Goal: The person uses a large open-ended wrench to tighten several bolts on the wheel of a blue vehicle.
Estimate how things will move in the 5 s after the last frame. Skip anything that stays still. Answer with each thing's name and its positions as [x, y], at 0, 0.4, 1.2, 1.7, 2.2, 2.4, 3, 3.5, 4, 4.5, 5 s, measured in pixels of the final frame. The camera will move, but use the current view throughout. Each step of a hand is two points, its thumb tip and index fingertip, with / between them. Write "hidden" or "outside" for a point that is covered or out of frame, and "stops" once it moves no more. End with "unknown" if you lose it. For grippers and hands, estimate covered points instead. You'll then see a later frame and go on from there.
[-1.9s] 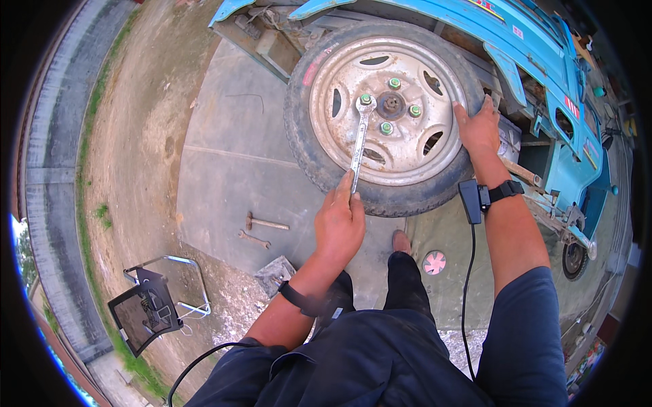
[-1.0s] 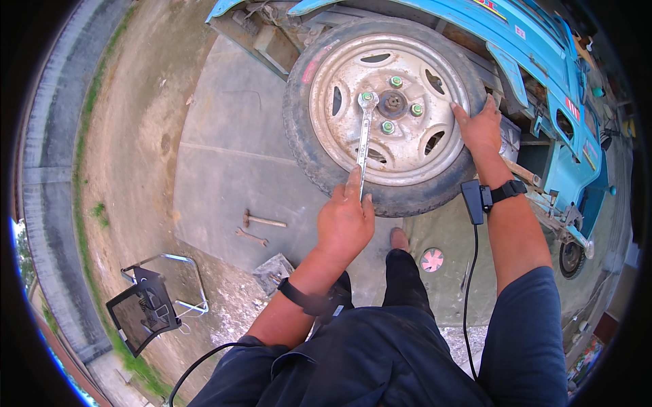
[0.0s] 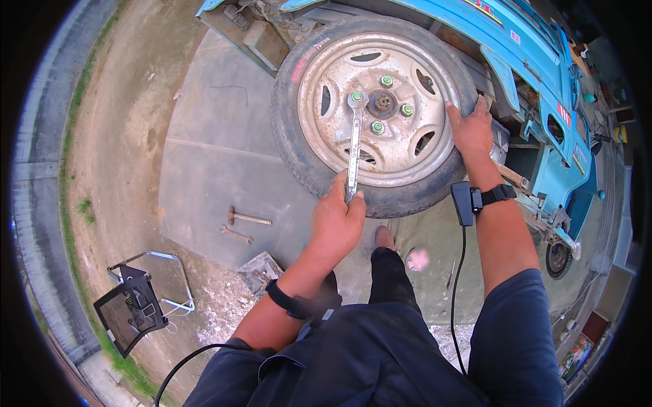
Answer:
large silver wrench: [354, 149] [372, 186] [366, 181] [366, 172] [367, 175] [357, 170] [345, 187] [357, 201] [352, 208] [348, 189] [340, 177]
green lug nut: [406, 110] [406, 110] [406, 110] [389, 126] [389, 124] [387, 123] [357, 98] stops
green lug nut: [386, 81] [386, 81] [386, 81] [386, 81] [386, 81] [386, 81] [386, 81] [386, 81] [386, 81] [386, 81] [375, 127]
left hand: [359, 196]/[345, 171] [366, 240]/[354, 213] [357, 223]/[350, 199] [351, 223]/[344, 198] [342, 230]/[344, 196] [329, 222]/[334, 190] [327, 230]/[322, 210] [344, 246]/[336, 229] [341, 253]/[333, 235] [339, 234]/[330, 215] [329, 218]/[322, 203]
right hand: [450, 106]/[484, 97] [440, 167]/[471, 155] [448, 131]/[480, 125] [451, 132]/[481, 121] [454, 133]/[480, 118] [453, 133]/[479, 117] [450, 136]/[480, 127] [439, 179]/[467, 168] [453, 143]/[477, 137] [450, 125]/[479, 118] [448, 126]/[481, 120]

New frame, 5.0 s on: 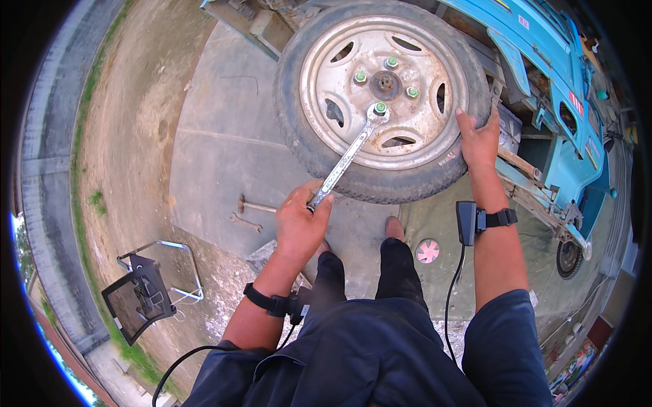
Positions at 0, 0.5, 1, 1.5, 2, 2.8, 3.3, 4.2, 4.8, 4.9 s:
large silver wrench: [345, 160] [321, 108] [344, 163] [342, 155] [326, 82] [373, 186] [390, 173] [339, 167] [390, 170] [390, 169]
left hand: [334, 202]/[326, 186] [278, 121]/[276, 109] [322, 204]/[314, 193] [322, 185]/[310, 177] [282, 31]/[270, 40] [370, 233]/[368, 240] [403, 217]/[401, 227] [313, 202]/[310, 211] [404, 209]/[401, 218] [405, 210]/[401, 217]
right hand: [457, 111]/[491, 105] [460, 106]/[489, 95] stops

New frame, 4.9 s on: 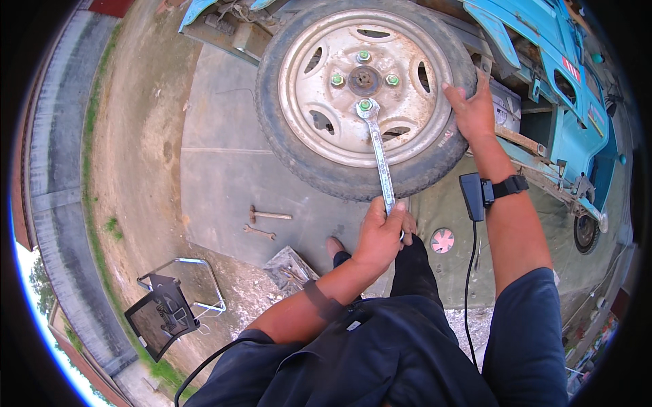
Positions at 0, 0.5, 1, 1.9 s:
large silver wrench: [382, 165] [324, 161] [365, 175] [402, 157]
left hand: [402, 205]/[399, 212] [309, 198]/[303, 205] [372, 217]/[370, 225] [431, 185]/[431, 193]
right hand: [445, 86]/[478, 70] [445, 97]/[473, 82] [447, 98]/[474, 84] [446, 93]/[477, 79]

